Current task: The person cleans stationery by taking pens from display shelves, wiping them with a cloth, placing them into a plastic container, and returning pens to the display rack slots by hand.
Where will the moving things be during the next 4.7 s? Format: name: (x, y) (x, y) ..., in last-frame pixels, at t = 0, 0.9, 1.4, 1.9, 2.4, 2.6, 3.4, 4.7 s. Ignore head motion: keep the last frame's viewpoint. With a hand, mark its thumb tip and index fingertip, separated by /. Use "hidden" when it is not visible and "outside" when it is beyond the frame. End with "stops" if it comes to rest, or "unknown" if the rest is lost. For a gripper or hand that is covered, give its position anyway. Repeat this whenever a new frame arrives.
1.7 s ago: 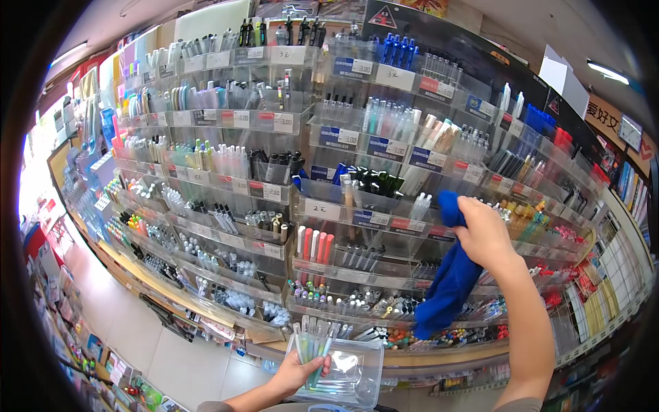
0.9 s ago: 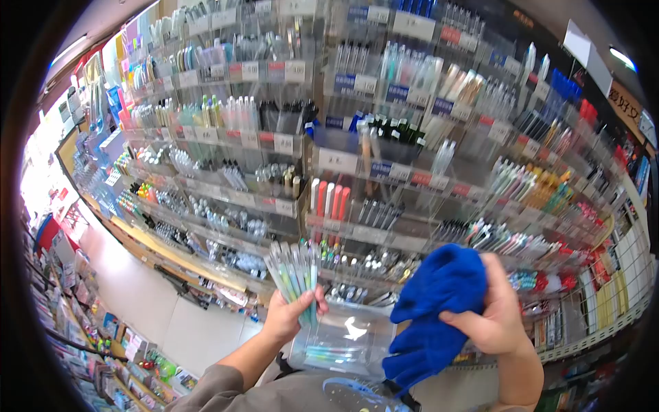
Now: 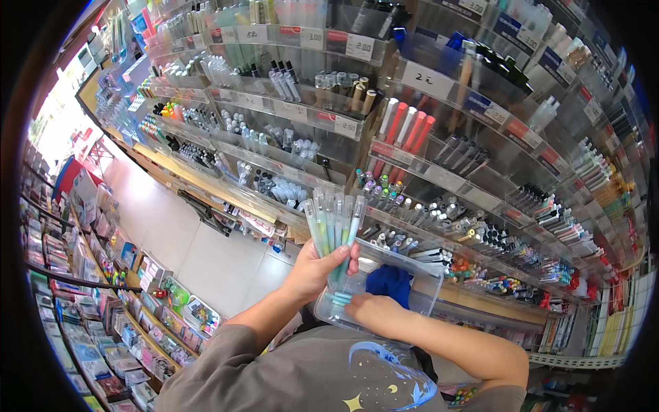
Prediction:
bunch of pastel pens with clear caps: (334, 235) (332, 234) (375, 272) (378, 282) (382, 301) (386, 300) (400, 293) (593, 125)
small bunch of light blue pens: (342, 300) (373, 292) (395, 296) (385, 299) (395, 306) (400, 305) hidden hidden
left hand: (348, 246)/(355, 247) (346, 244)/(354, 242) (380, 279)/(395, 278) (387, 304)/(395, 288) (395, 333)/(401, 325) (398, 330)/(403, 319) (411, 322)/(410, 310) (421, 289)/(426, 281)
right hand: (362, 313)/(357, 307) (374, 303)/(369, 297) (390, 306)/(384, 299) (400, 306)/(402, 294) (399, 277)/(399, 262) (407, 273)/(399, 261) (385, 298)/(393, 270) (585, 103)/(591, 99)

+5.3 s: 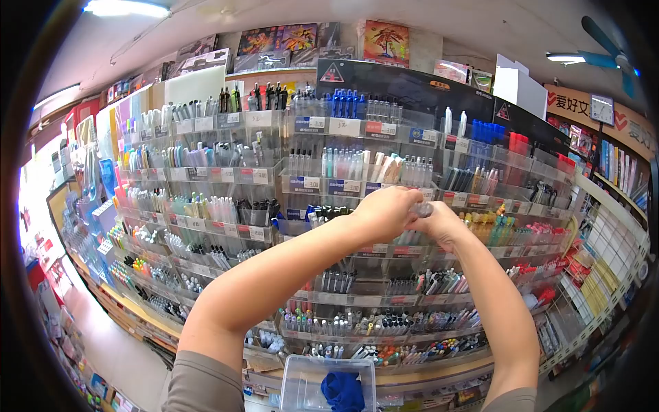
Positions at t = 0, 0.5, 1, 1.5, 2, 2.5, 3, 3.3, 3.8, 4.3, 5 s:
bunch of pastel pens with clear caps: (421, 212) (417, 221) (414, 228) (419, 231) (414, 233) (413, 231) (415, 233) stops
left hand: (413, 215)/(416, 203) (408, 219)/(406, 213) (406, 214)/(405, 210) (417, 214)/(409, 209) (416, 216)/(404, 209) (412, 224)/(397, 215) (415, 227)/(406, 220) (418, 215)/(412, 211) (422, 209)/(419, 207) stops
right hand: (404, 227)/(404, 216) (428, 222)/(423, 211) (432, 220)/(430, 215) (440, 217)/(434, 214) (427, 226)/(424, 218) (430, 207)/(431, 204) (428, 213)/(434, 209) (430, 212)/(435, 209) (428, 214)/(432, 211) (426, 226)/(426, 216) (430, 207)/(430, 202)

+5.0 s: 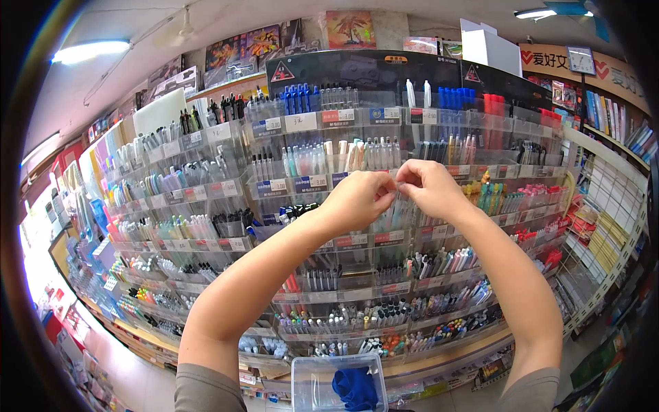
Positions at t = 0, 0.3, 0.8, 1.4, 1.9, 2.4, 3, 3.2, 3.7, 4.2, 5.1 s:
left hand: (391, 196)/(389, 193) (389, 195)/(387, 192) (388, 199)/(386, 197) (383, 203)/(383, 197) (380, 204)/(374, 202) (390, 208)/(389, 198) (397, 211)/(391, 198) (393, 212)/(390, 201) stops
right hand: (401, 188)/(401, 183) (408, 179)/(406, 177) (406, 196)/(397, 194) (405, 205)/(397, 204) (410, 200)/(400, 196) (404, 201)/(397, 196) (407, 199)/(403, 196) (404, 190)/(403, 187) (400, 185)/(400, 182) (398, 196)/(396, 192) (398, 198)/(397, 193)

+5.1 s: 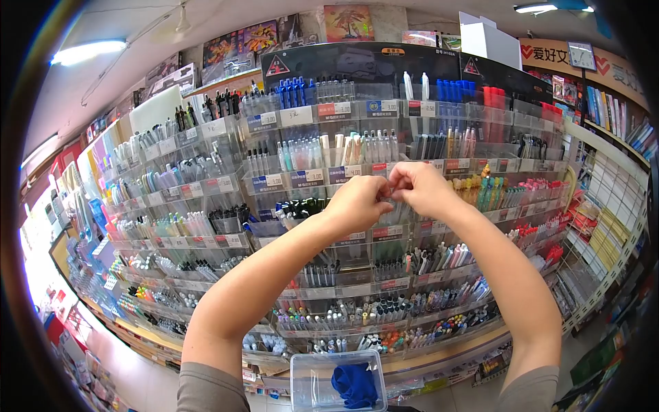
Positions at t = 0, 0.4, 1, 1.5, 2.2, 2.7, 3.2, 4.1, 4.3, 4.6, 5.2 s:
blue cloth glove: (354, 384) (354, 384) (354, 384) (354, 384) (341, 389) (338, 363) (320, 373) (341, 379) (340, 383) (339, 385) (334, 384)
left hand: (389, 207)/(384, 197) (371, 208)/(370, 196) (372, 210)/(368, 200) (301, 204)/(302, 194) (322, 374)/(323, 367) (334, 365)/(331, 350) (300, 359)/(307, 357) (316, 366)/(322, 358) (310, 353)/(314, 346) (337, 318)/(342, 309) (352, 310)/(356, 306)
right hand: (396, 192)/(395, 187) (409, 202)/(408, 190) (401, 207)/(401, 197) (406, 220)/(405, 216) (343, 381)/(337, 374) (348, 348)/(352, 341) (337, 370)/(338, 364) (328, 386)/(317, 371) (331, 400)/(321, 377) (328, 402)/(319, 384) (315, 395)/(306, 382)

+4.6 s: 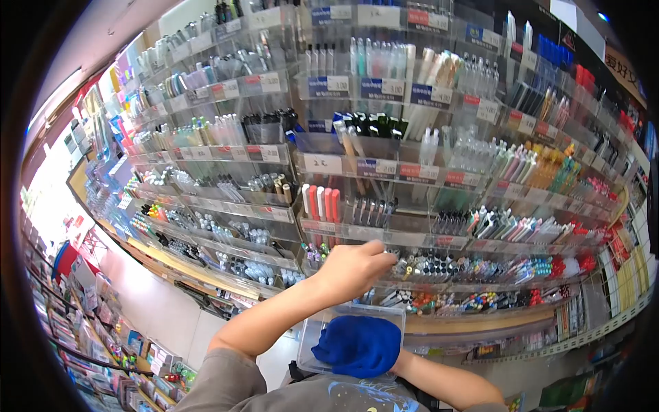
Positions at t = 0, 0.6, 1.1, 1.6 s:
blue cloth glove: (357, 345) (356, 348) (372, 333) (341, 345)
beige pen: hidden hidden (348, 263) (314, 298)
left hand: (380, 270)/(389, 261) (398, 263)/(403, 258) (330, 241)/(324, 231) (303, 282)/(303, 278)
right hand: (342, 364)/(336, 339) (332, 357)/(326, 340) (345, 354)/(336, 332) (334, 328)/(327, 325)

